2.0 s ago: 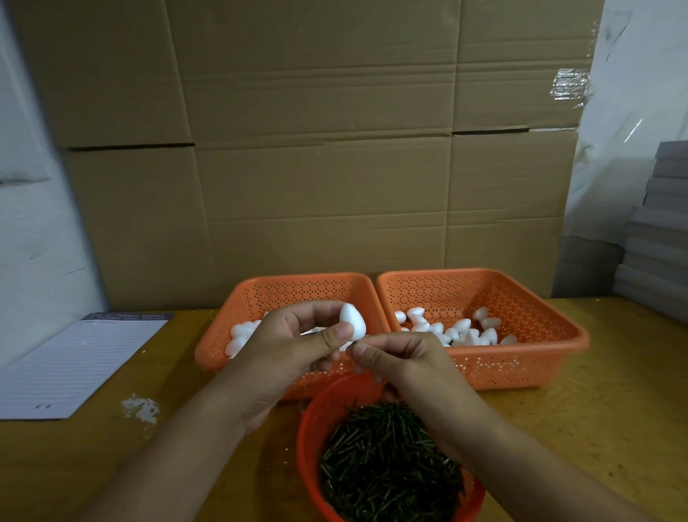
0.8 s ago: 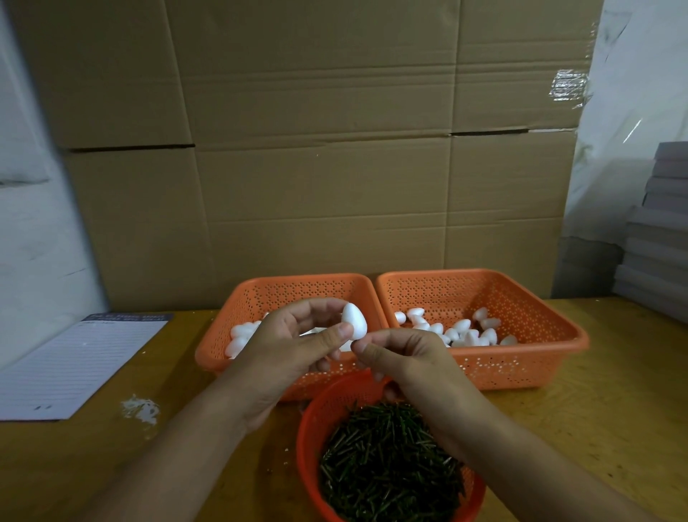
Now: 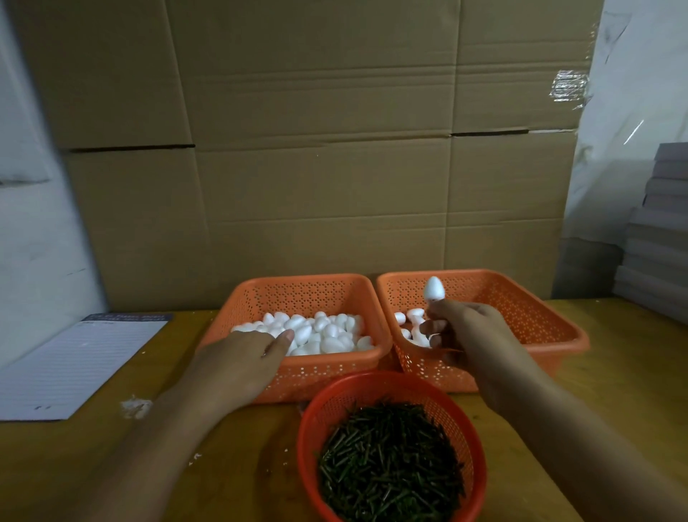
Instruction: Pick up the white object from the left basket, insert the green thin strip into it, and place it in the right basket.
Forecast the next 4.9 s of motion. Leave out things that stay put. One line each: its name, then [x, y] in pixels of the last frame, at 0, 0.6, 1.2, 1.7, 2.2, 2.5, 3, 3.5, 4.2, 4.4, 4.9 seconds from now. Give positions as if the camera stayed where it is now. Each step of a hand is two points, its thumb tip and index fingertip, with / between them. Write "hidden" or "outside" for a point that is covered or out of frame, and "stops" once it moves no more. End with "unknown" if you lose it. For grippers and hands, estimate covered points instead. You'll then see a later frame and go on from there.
white foam egg: [434, 290] [452, 296] hidden hidden hidden hidden hidden hidden hidden hidden hidden
white foam egg: hidden hidden hidden [312, 323] [328, 316] [333, 315] [340, 329] [323, 313] [334, 316] stops
left hand: [287, 329]/[283, 312] [321, 336]/[321, 332] [319, 338]/[325, 329] [321, 323]/[319, 322] [322, 308]/[339, 308] [328, 300]/[348, 313] [350, 352]/[347, 319] [315, 290]/[341, 293] [336, 309]/[341, 301] stops
right hand: [427, 301]/[420, 319] [446, 307]/[430, 314] [379, 354]/[368, 360] [360, 391]/[357, 397] [360, 445]/[350, 440] [356, 442]/[348, 439] [358, 443]/[349, 442] [357, 441]/[348, 440] [387, 421]/[358, 425] [390, 407]/[362, 409] [368, 415]/[378, 427]

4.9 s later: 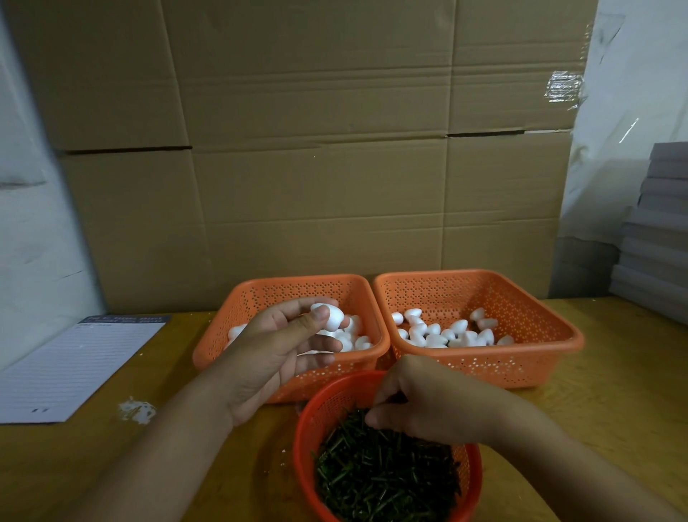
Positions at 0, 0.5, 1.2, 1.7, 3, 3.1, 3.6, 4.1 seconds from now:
white foam egg: [329, 316] [329, 314] [338, 326] [343, 327] [351, 325] stops
left hand: [331, 308]/[341, 305] [329, 306]/[341, 303] [334, 332]/[341, 311] [343, 332]/[347, 312] [348, 326]/[351, 308] [350, 324]/[352, 310] [347, 329]/[360, 312] [359, 329]/[359, 309]
right hand: [364, 415]/[374, 427] [364, 369]/[363, 375] [379, 325]/[373, 327] [379, 323]/[373, 327] [358, 343]/[351, 353] [355, 346]/[346, 355] [350, 351]/[341, 366] [351, 344]/[344, 360]

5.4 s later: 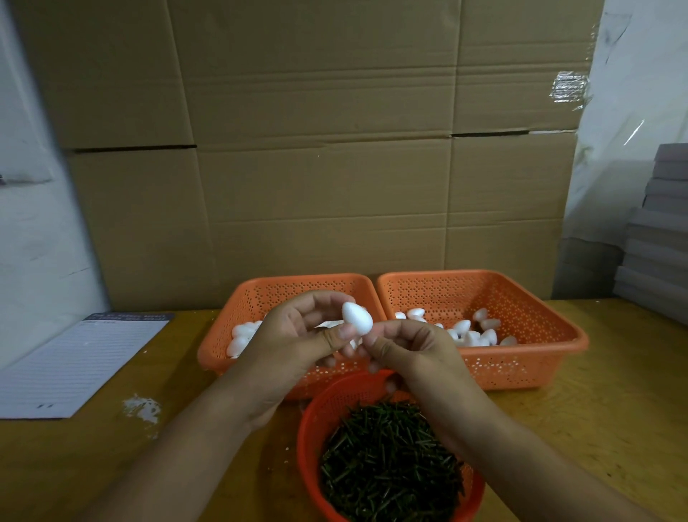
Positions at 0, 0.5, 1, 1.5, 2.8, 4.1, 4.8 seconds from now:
white foam egg: [357, 319] [364, 322] [358, 319] [392, 296] [434, 315] stops
white foam egg: hidden hidden hidden hidden hidden [346, 320] [336, 351]
left hand: [362, 330]/[358, 308] [361, 338]/[358, 320] [356, 324]/[357, 314] [323, 301]/[333, 301] [294, 326]/[284, 356] [342, 332]/[348, 307] [346, 369]/[347, 342]
right hand: [363, 338]/[356, 343] [381, 315]/[377, 324] [378, 319]/[372, 329] [405, 307]/[393, 324] [349, 434]/[348, 435] [353, 451]/[340, 425] [365, 449]/[347, 439]

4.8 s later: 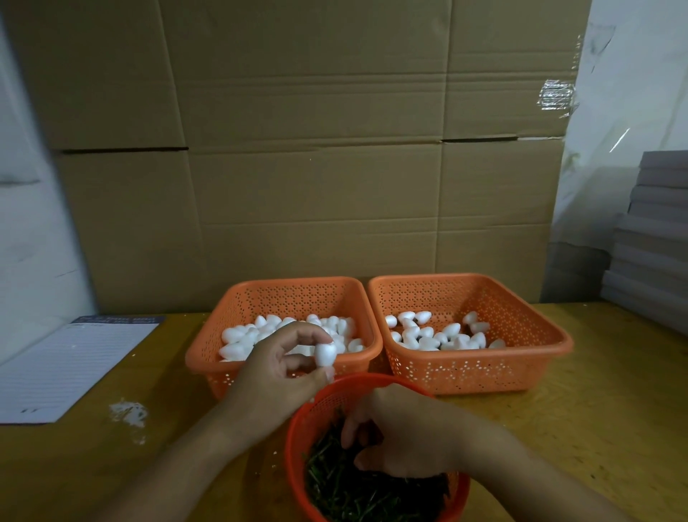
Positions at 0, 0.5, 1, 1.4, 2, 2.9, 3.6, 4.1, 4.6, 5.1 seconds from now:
white foam egg: [325, 354] [336, 365] [344, 373] [344, 374] [351, 381] [348, 382] [348, 379] [345, 377] stops
left hand: [334, 372]/[335, 345] [339, 380]/[347, 353] [351, 387]/[357, 358] [350, 391]/[357, 360] [353, 396]/[362, 360] [351, 399]/[354, 372] [350, 388]/[360, 359] [349, 387]/[354, 366] [347, 378]/[354, 360] [349, 383]/[350, 366]
right hand: [352, 452]/[335, 442] [379, 433]/[343, 425] [365, 435]/[344, 411] [357, 425]/[348, 432] [367, 408]/[350, 411] [371, 409]/[350, 406] [376, 395]/[352, 395] [374, 394]/[367, 396] [380, 374]/[364, 375] [378, 376]/[363, 377]

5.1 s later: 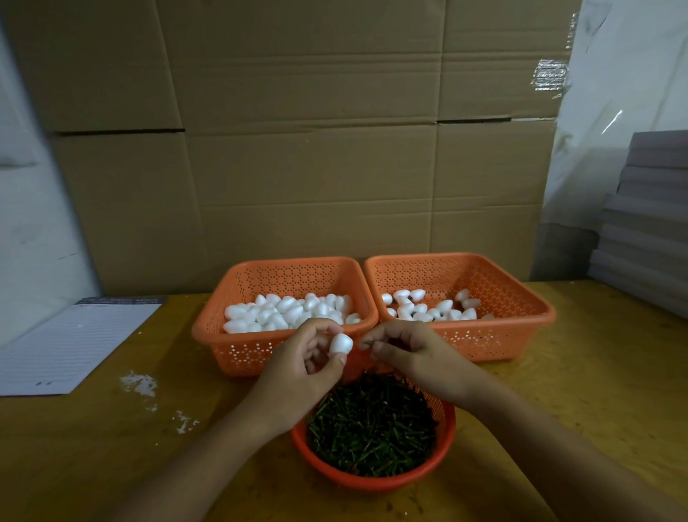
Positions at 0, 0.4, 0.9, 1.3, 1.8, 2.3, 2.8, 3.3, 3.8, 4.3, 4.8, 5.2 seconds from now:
white foam egg: [341, 346] [342, 347] [346, 350] [343, 339] [333, 340] [338, 338] [344, 330] [336, 325] [340, 328] [346, 331] stops
thin green stem: [364, 346] [370, 337] [370, 338] [370, 334] [367, 340] [366, 337] [365, 333] [364, 330] [364, 323] [363, 325] hidden hidden
left hand: [347, 351]/[348, 335] [349, 354]/[353, 334] [351, 364]/[352, 338] [348, 346]/[353, 326] [342, 353]/[340, 329] [352, 350]/[350, 325] [338, 311]/[355, 335] [337, 323]/[344, 314] [338, 339]/[339, 318] stops
right hand: [374, 345]/[361, 346] [373, 339]/[365, 344] [378, 336]/[371, 334] [377, 327]/[370, 330] [373, 339]/[367, 345] [371, 341]/[365, 348] [371, 341]/[363, 347] [374, 329]/[367, 327] [375, 319]/[370, 319] [366, 325]/[361, 328] [363, 327]/[356, 339] [365, 326]/[361, 338]

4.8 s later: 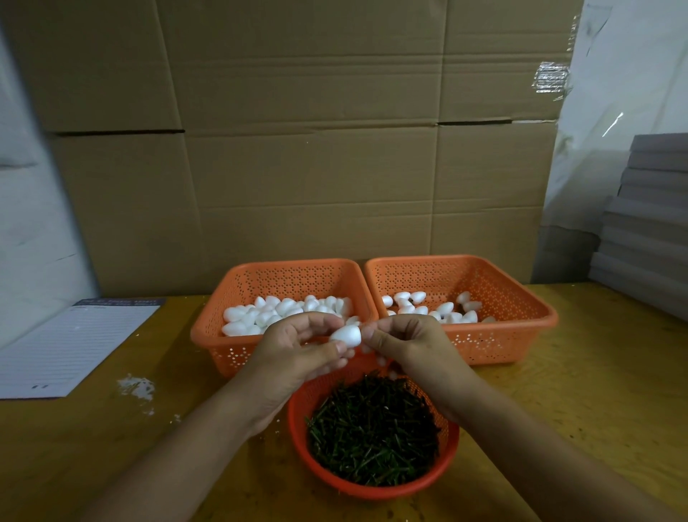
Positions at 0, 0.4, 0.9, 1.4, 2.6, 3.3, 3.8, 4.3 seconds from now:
white foam egg: [346, 337] [345, 336] [350, 329] [349, 324] [361, 304] hidden hidden hidden
left hand: [344, 345]/[345, 324] [343, 342]/[343, 321] [344, 329]/[345, 311] [343, 331]/[351, 310] [331, 314]/[333, 293] [283, 302]/[292, 294] [310, 316]/[318, 298] [314, 327]/[333, 311]
right hand: [363, 331]/[356, 343] [365, 329]/[361, 341] [348, 348]/[343, 357] [348, 346]/[341, 360] [361, 326]/[358, 341] [417, 299]/[406, 299] [354, 440]/[333, 395] [352, 440]/[333, 394]

